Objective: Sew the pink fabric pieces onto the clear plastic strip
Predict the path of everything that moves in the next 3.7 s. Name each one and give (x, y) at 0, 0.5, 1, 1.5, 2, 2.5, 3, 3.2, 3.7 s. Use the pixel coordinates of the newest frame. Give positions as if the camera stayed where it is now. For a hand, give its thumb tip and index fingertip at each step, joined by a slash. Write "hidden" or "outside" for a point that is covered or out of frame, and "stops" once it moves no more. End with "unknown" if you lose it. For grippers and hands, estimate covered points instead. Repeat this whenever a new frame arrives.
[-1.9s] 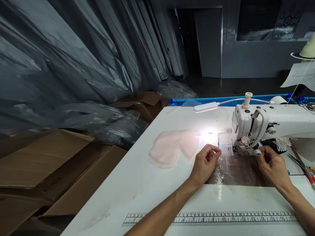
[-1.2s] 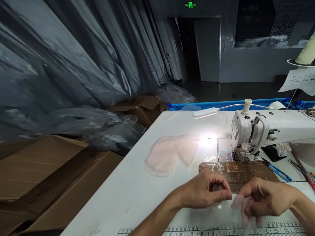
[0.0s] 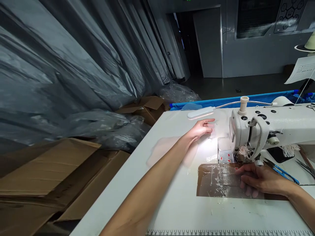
sheer pale pink fabric piece: (241, 182) (234, 179) (237, 180) (234, 181) (245, 198) (244, 182) (232, 186) (219, 182) (220, 178)
left hand: (213, 131)/(215, 122) (227, 156)/(229, 155) (226, 166)/(222, 168) (219, 157)/(216, 162) (236, 186)/(228, 178) (230, 204)/(233, 186) (232, 209)/(229, 182) (222, 190)/(216, 164) (209, 157)/(210, 153)
right hand: (236, 180)/(235, 176) (235, 174)/(237, 176) (240, 163)/(246, 169) (245, 160)/(246, 166) (265, 212)/(259, 195) (251, 173)/(257, 172) (224, 175)/(229, 175) (217, 174)/(214, 174) (236, 175)/(227, 171)

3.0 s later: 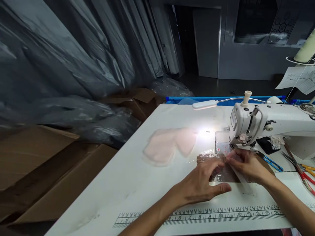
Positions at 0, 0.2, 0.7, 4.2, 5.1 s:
sheer pale pink fabric piece: (229, 169) (218, 167) (218, 165) (220, 164) (227, 161)
left hand: (229, 186)/(226, 167) (221, 172)/(214, 154) (208, 147)/(209, 143) (227, 131)/(228, 133) (220, 169)/(233, 172)
right hand: (223, 159)/(226, 162) (217, 159)/(213, 161) (231, 163)/(223, 160) (236, 161)/(226, 158) (244, 187)/(230, 182)

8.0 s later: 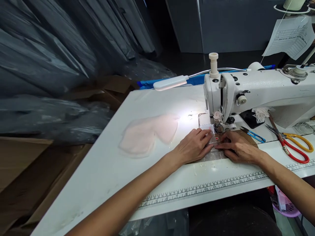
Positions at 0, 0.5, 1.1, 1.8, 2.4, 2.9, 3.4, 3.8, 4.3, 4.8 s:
sheer pale pink fabric piece: (210, 140) (210, 139) (210, 139) (210, 139) (210, 138) (210, 137) (209, 135) (209, 134) (208, 132) (210, 130)
left hand: (213, 144)/(213, 136) (212, 138)/(215, 129) (212, 140)/(214, 131) (212, 140)/(215, 131) (213, 140)/(216, 130) (213, 141)/(215, 131) (213, 146)/(215, 141) (213, 143)/(214, 138) (214, 138)/(212, 132) (211, 133)/(210, 126)
right hand: (225, 148)/(214, 149) (223, 144)/(214, 141) (223, 145)/(213, 142) (223, 144)/(213, 142) (222, 144)/(214, 142) (223, 144)/(214, 143) (223, 144)/(214, 142) (223, 145)/(213, 141) (223, 143)/(213, 139) (225, 140)/(216, 133)

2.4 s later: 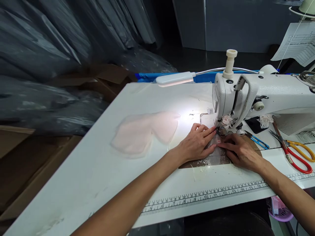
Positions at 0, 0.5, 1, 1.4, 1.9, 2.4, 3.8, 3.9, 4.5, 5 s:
sheer pale pink fabric piece: (213, 141) (212, 140) (213, 138) (212, 137) (211, 134) (213, 132) (213, 132) (212, 131) (211, 128) (210, 125)
left hand: (216, 144)/(219, 133) (216, 144)/(218, 134) (217, 150)/(218, 145) (216, 147)/(217, 142) (217, 141)/(215, 134) (214, 136)/(213, 128) (219, 151)/(219, 149) (218, 153)/(219, 151) (215, 149)/(218, 143) (214, 147)/(217, 137)
right hand: (225, 149)/(216, 145) (227, 149)/(217, 146) (227, 149)/(217, 146) (226, 149)/(216, 144) (226, 148)/(216, 142) (229, 145)/(219, 136) (225, 144)/(217, 140) (225, 145)/(217, 141) (225, 144)/(216, 139) (225, 143)/(218, 137)

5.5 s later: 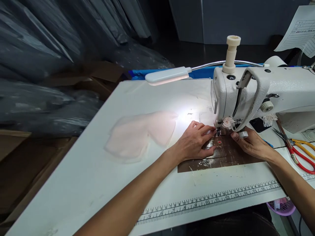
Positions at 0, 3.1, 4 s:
sheer pale pink fabric piece: (209, 122) (195, 120) (185, 101)
left hand: (215, 145)/(216, 135) (192, 117)/(196, 112) (175, 103)/(183, 98)

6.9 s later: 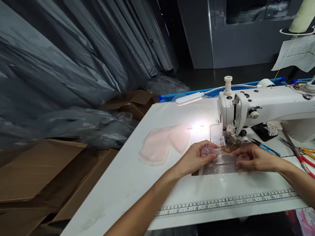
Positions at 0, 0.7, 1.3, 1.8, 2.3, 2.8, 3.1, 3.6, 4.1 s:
sheer pale pink fabric piece: (221, 161) (221, 156) (220, 157) (225, 158) (218, 155) stops
left hand: (219, 156)/(217, 150) (208, 138)/(202, 143) (208, 145)/(209, 138) (216, 154)/(219, 150) (217, 155)/(214, 145) (218, 153)/(211, 144) (220, 153)/(211, 144) (220, 155)/(210, 144) (218, 153)/(210, 144)
right hand: (233, 166)/(227, 159) (231, 141)/(234, 145) (232, 149)/(236, 145) (228, 148)/(232, 149) (231, 155)/(222, 150) (231, 154)/(223, 150) (233, 156)/(224, 156) stops

